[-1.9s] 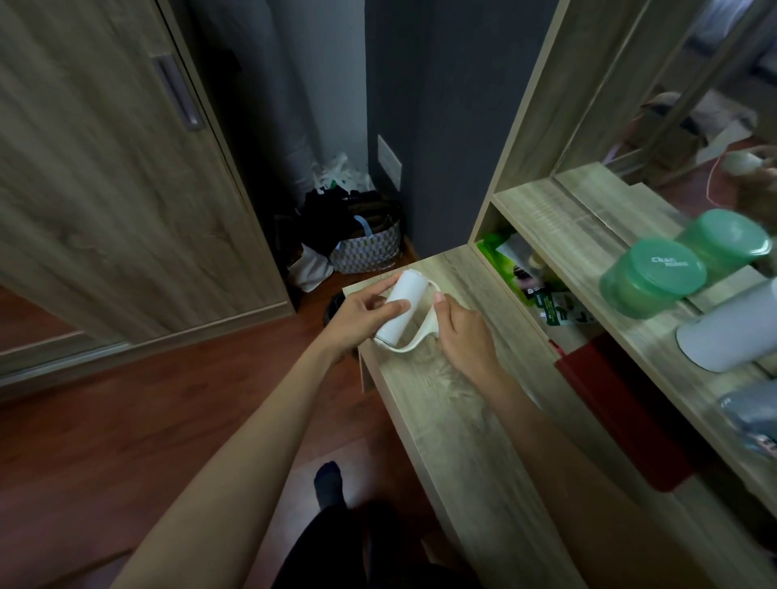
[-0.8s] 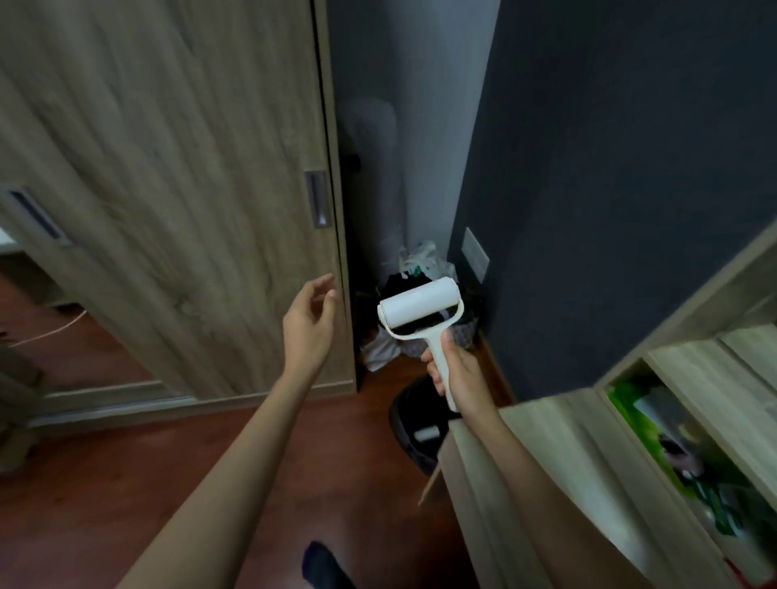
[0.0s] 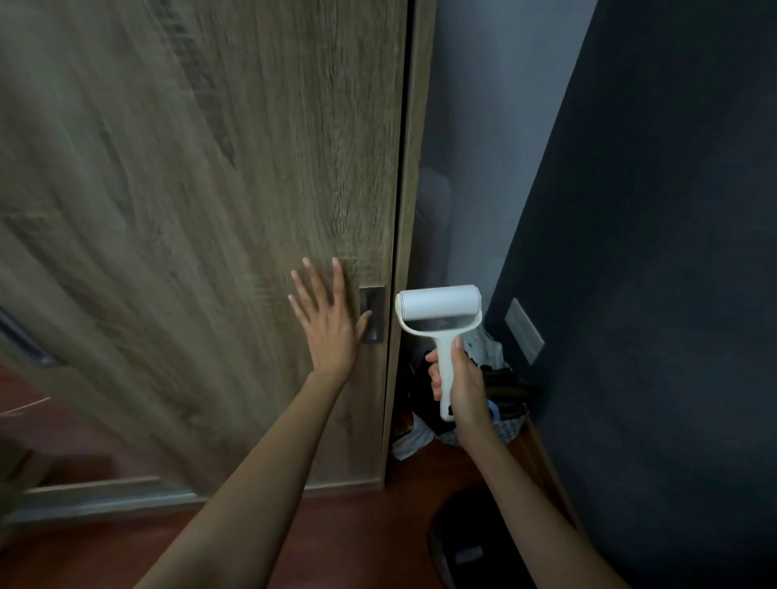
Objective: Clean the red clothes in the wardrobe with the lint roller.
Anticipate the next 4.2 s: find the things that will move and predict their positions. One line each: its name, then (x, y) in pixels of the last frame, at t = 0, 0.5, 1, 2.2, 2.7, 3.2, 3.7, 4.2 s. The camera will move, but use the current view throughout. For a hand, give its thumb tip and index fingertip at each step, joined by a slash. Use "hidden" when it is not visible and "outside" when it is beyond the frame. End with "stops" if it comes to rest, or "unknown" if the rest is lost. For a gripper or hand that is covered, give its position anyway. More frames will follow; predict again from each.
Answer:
white lint roller: (441, 323) (418, 304) (321, 297) (106, 259) (71, 270) (56, 264) (69, 238) outside
wooden sliding wardrobe door: (212, 243) (206, 217) outside outside outside outside stops
left hand: (372, 314)/(326, 260) (355, 311)/(315, 256) (262, 317)/(204, 260) (31, 325)/outside (4, 330)/outside outside outside outside
right hand: (455, 339)/(426, 363) (431, 315)/(404, 344) (333, 318)/(302, 334) (126, 270)/(91, 298) (92, 282)/(56, 312) (77, 278)/(43, 308) (90, 252)/(56, 281) outside

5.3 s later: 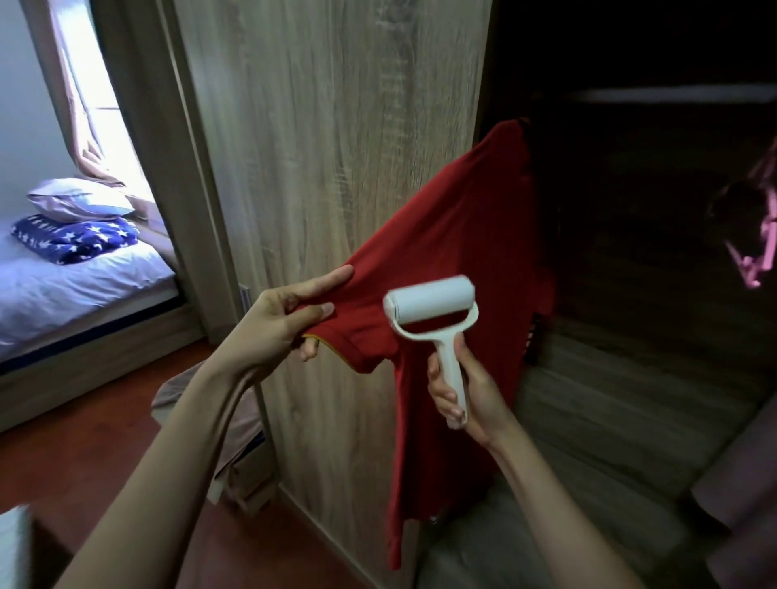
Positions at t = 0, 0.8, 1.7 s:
white lint roller: (436, 324) (430, 331) (424, 287)
left hand: (331, 312)/(351, 273) (335, 336)/(356, 278) (330, 330)/(347, 268)
right hand: (459, 330)/(430, 369) (451, 334)/(425, 374) (433, 299)/(421, 341)

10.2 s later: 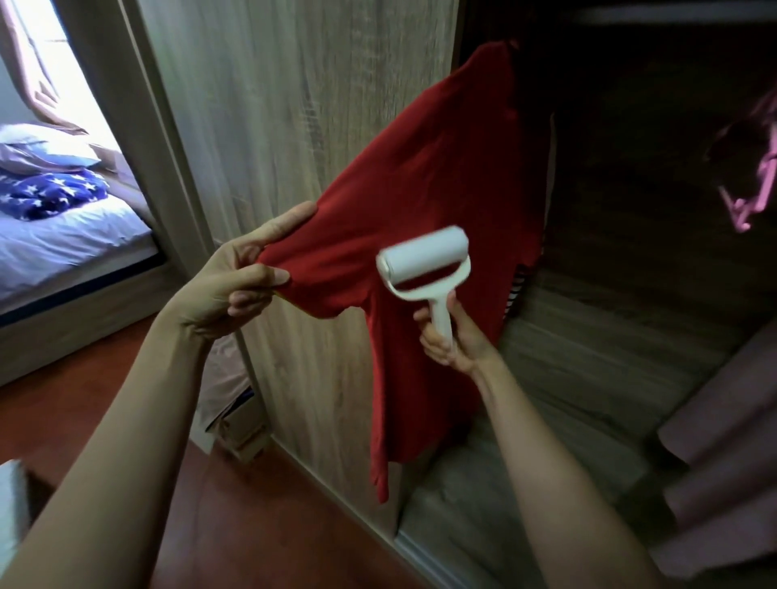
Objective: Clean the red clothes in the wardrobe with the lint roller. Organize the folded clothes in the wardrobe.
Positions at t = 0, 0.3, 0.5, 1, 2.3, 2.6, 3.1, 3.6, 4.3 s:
white lint roller: (429, 277) (451, 261) (467, 307) (517, 385) hidden hidden hidden hidden hidden
red short-sleeved shirt: hidden (433, 242) (446, 252) (475, 256) hidden hidden hidden hidden hidden
right hand: (445, 290)/(410, 319) (469, 282)/(425, 305) (490, 328)/(443, 347) (544, 404)/(498, 414) unknown

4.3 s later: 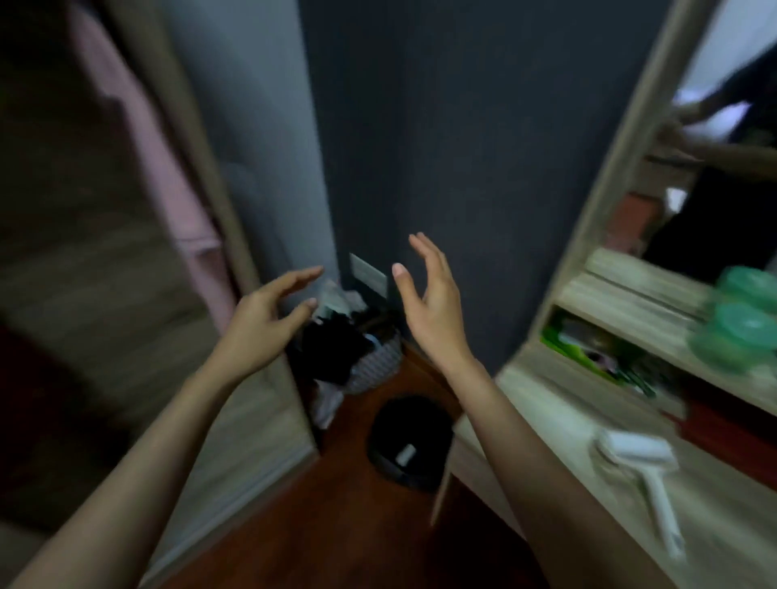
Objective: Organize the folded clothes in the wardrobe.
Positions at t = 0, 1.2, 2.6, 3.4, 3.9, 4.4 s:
right hand: (398, 266)/(409, 238) outside outside outside outside outside

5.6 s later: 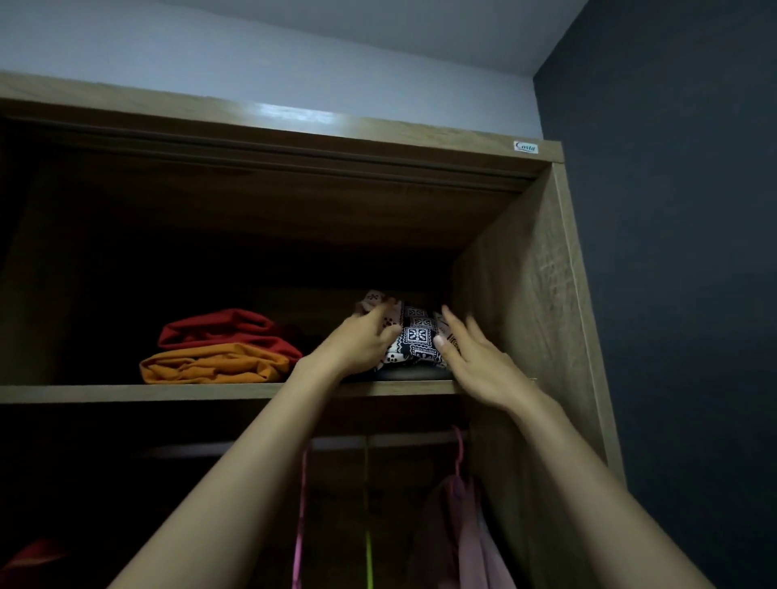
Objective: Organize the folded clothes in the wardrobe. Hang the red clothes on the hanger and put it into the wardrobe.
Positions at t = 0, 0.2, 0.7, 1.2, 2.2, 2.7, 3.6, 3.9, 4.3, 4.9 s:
black-and-white patterned folded garment: (410, 334) (409, 337) (435, 338) stops
folded red garment: (225, 330) (225, 330) (225, 330) (211, 326) (211, 316) (232, 329) (167, 350) (164, 337) (80, 403) outside
left hand: (400, 325)/(393, 297) (392, 335)/(379, 317) (229, 323)/(233, 282) (201, 322)/(213, 305) (176, 272)/(194, 299) (231, 313)/(227, 306) (165, 318)/(167, 313) (167, 339)/(146, 337) (86, 475)/(83, 383) outside
right hand: (435, 338)/(442, 306) (434, 349)/(437, 328) (332, 341)/(337, 305) (247, 330)/(252, 309) (245, 345)/(252, 314) (254, 407)/(258, 365) (254, 387)/(259, 342) (239, 369)/(257, 336) (207, 438)/(248, 373) outside

